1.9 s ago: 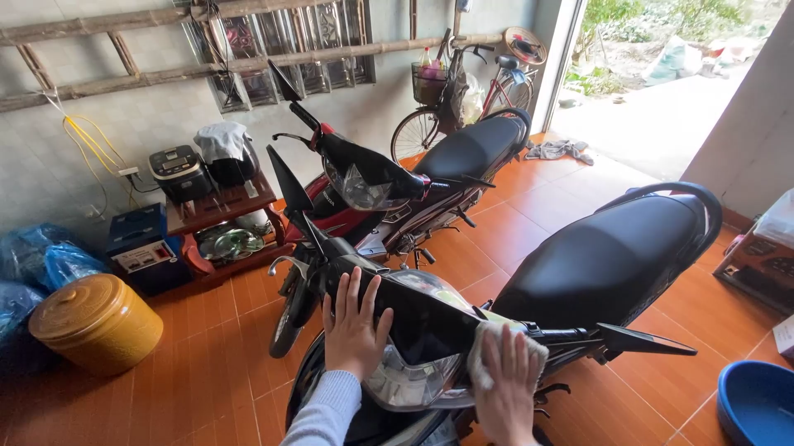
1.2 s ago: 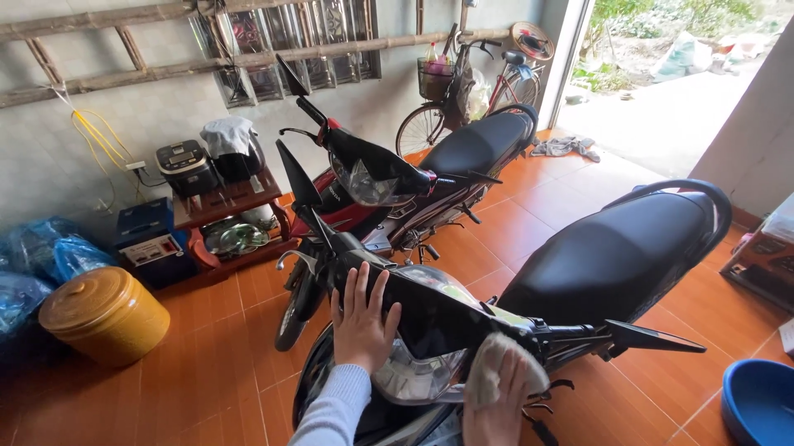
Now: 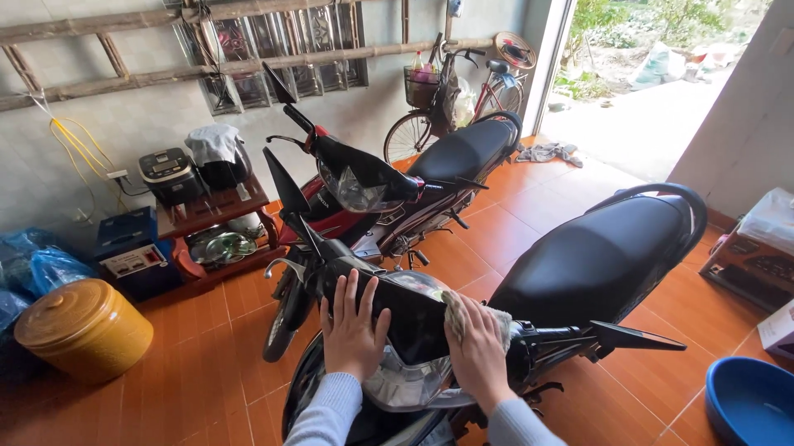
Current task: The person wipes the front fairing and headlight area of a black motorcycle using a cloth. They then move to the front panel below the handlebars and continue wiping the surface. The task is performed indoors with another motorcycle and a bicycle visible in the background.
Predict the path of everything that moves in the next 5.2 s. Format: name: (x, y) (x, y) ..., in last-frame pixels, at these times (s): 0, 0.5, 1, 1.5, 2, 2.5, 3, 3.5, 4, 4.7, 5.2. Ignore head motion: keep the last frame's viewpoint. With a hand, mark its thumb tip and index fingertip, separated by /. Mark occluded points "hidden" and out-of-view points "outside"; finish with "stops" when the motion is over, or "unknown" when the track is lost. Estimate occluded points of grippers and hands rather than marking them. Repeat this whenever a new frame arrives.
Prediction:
gray-beige wiping cloth: (474, 320) (501, 339) (484, 370) (366, 274) (418, 316) (446, 315) (447, 318) (442, 328) (420, 341) (439, 320) (422, 335)
left hand: (387, 312)/(374, 276) (387, 310)/(373, 275) (432, 339)/(434, 329) (377, 286)/(373, 242) (441, 326)/(446, 315) (468, 338)/(486, 314) (474, 365)/(487, 321) (472, 372)/(485, 331) (443, 380)/(457, 338) (462, 342)/(470, 328) (465, 367)/(464, 328)
right hand: (446, 324)/(453, 294) (480, 351)/(486, 312) (504, 346)/(500, 361) (466, 364)/(490, 303) (461, 397)/(489, 316) (462, 398)/(491, 318) (460, 399)/(492, 319) (461, 397)/(489, 317) (445, 386)/(483, 316) stops

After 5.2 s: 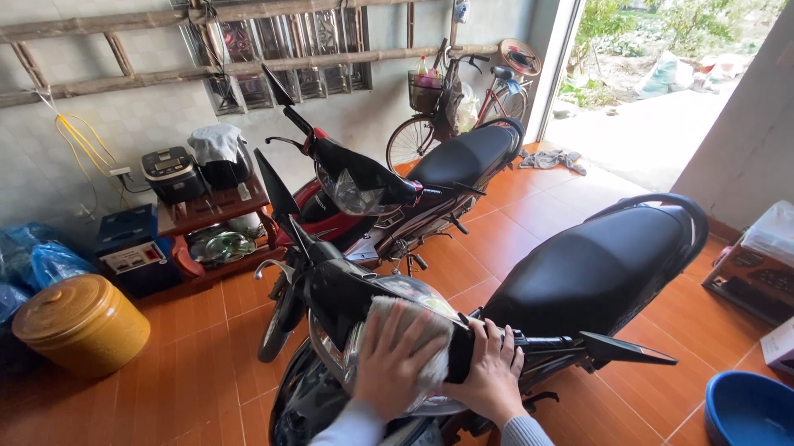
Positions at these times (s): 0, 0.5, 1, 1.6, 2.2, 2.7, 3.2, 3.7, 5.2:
gray-beige wiping cloth: (407, 339) (420, 321) (408, 326) (409, 352) (423, 317) (404, 322) (427, 350) (369, 318) (292, 423)
left hand: (449, 373)/(448, 334) (458, 339)/(457, 312) (435, 339)/(435, 301) (432, 390)/(446, 353) (447, 326)/(448, 302) (428, 332)/(433, 295) (445, 378)/(468, 354) (356, 329)/(393, 291) (320, 396)/(313, 405)

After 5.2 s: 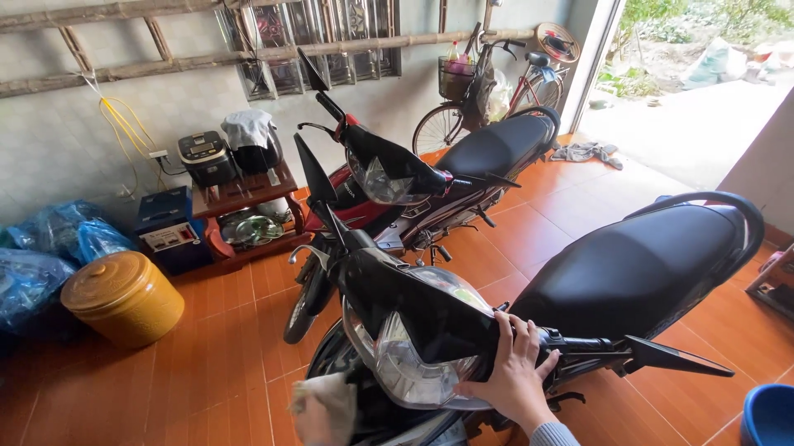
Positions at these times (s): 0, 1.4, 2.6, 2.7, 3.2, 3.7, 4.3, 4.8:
gray-beige wiping cloth: (325, 404) (436, 294) (442, 349) (442, 349) (458, 320) (407, 281) (369, 323) (373, 319)
left hand: (352, 380)/(345, 389) (440, 297)/(442, 286) (469, 391)/(485, 356) (463, 381)/(485, 355) (491, 349)/(496, 318) (421, 294)/(421, 285) (391, 348)/(387, 310) (395, 341)/(386, 304)
right hand: (454, 388)/(496, 315) (458, 388)/(500, 315) (465, 387)/(499, 314) (471, 385)/(500, 313) (459, 387)/(505, 316) stops

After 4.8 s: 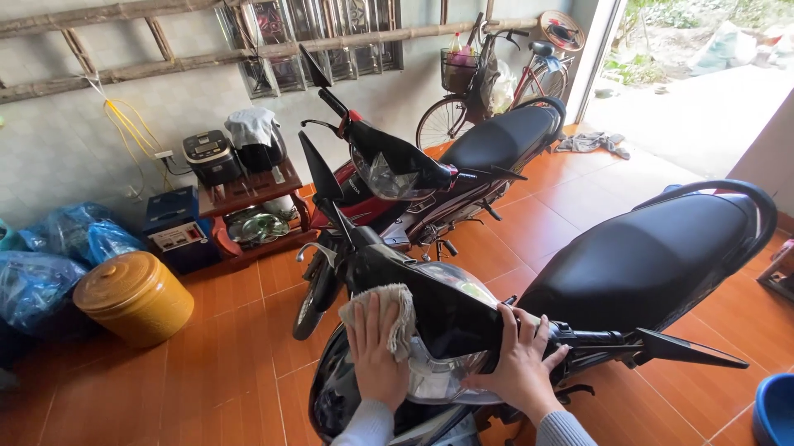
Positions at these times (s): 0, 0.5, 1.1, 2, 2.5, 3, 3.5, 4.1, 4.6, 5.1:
gray-beige wiping cloth: (380, 317) (385, 263) (385, 264) (385, 264) (385, 264) (386, 263) (386, 264) (392, 271) (402, 283) (464, 327)
left hand: (402, 339)/(392, 302) (404, 282)/(402, 254) (404, 282)/(402, 256) (406, 283)/(402, 256) (405, 284)/(403, 256) (405, 282)/(402, 257) (405, 284)/(402, 257) (395, 293)/(396, 262) (418, 302)/(422, 267) (495, 360)/(506, 328)

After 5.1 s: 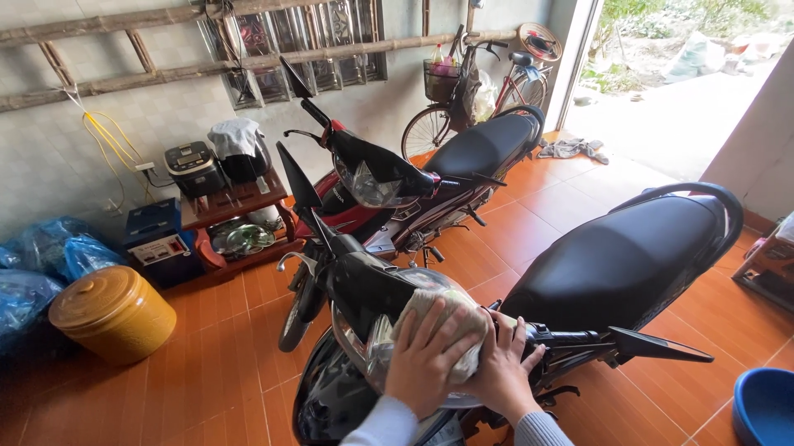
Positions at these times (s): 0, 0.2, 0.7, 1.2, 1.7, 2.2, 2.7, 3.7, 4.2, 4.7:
gray-beige wiping cloth: (440, 331) (426, 330) (417, 303) (357, 287) (362, 286) (375, 315) (420, 351) (556, 318) (516, 335) (516, 333)
left hand: (472, 363)/(481, 330) (451, 372)/(458, 328) (443, 313)/(440, 288) (359, 309)/(364, 268) (375, 298)/(368, 262) (388, 327)/(379, 290) (420, 320)/(430, 300) (403, 299)/(397, 275) stops
right hand: (445, 384)/(483, 314) (442, 391)/(480, 313) (442, 390)/(479, 312) (440, 389)/(479, 312) (444, 390)/(480, 312) (441, 387)/(478, 310) (455, 362)/(479, 309) (551, 318)/(536, 286) (493, 349)/(504, 308) (494, 337)/(510, 307)

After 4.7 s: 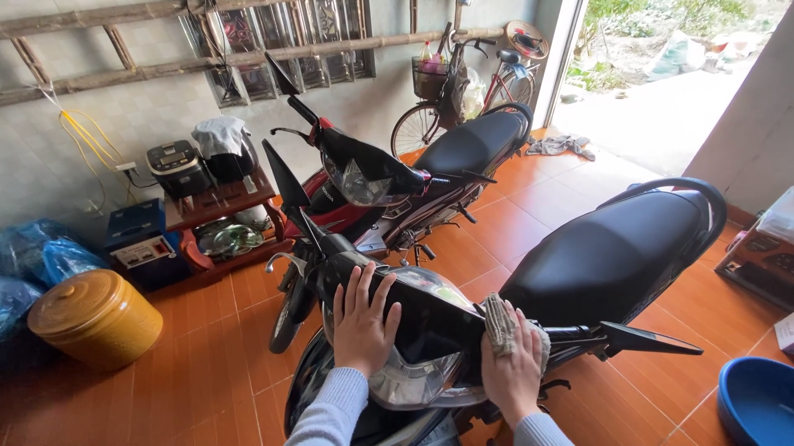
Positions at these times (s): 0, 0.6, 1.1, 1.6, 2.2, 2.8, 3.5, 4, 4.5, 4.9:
gray-beige wiping cloth: (511, 331) (498, 374) (486, 376) (509, 352) (514, 334) (465, 312) (512, 330) (497, 309) (519, 351) (487, 374)
right hand: (489, 335)/(504, 305) (454, 389)/(489, 359) (445, 391)/(477, 358) (475, 367)/(500, 331) (487, 341)/(503, 308) (449, 322)/(452, 295) (502, 344)/(501, 310) (487, 310)/(490, 324) (493, 370)/(502, 331) (448, 390)/(467, 354)

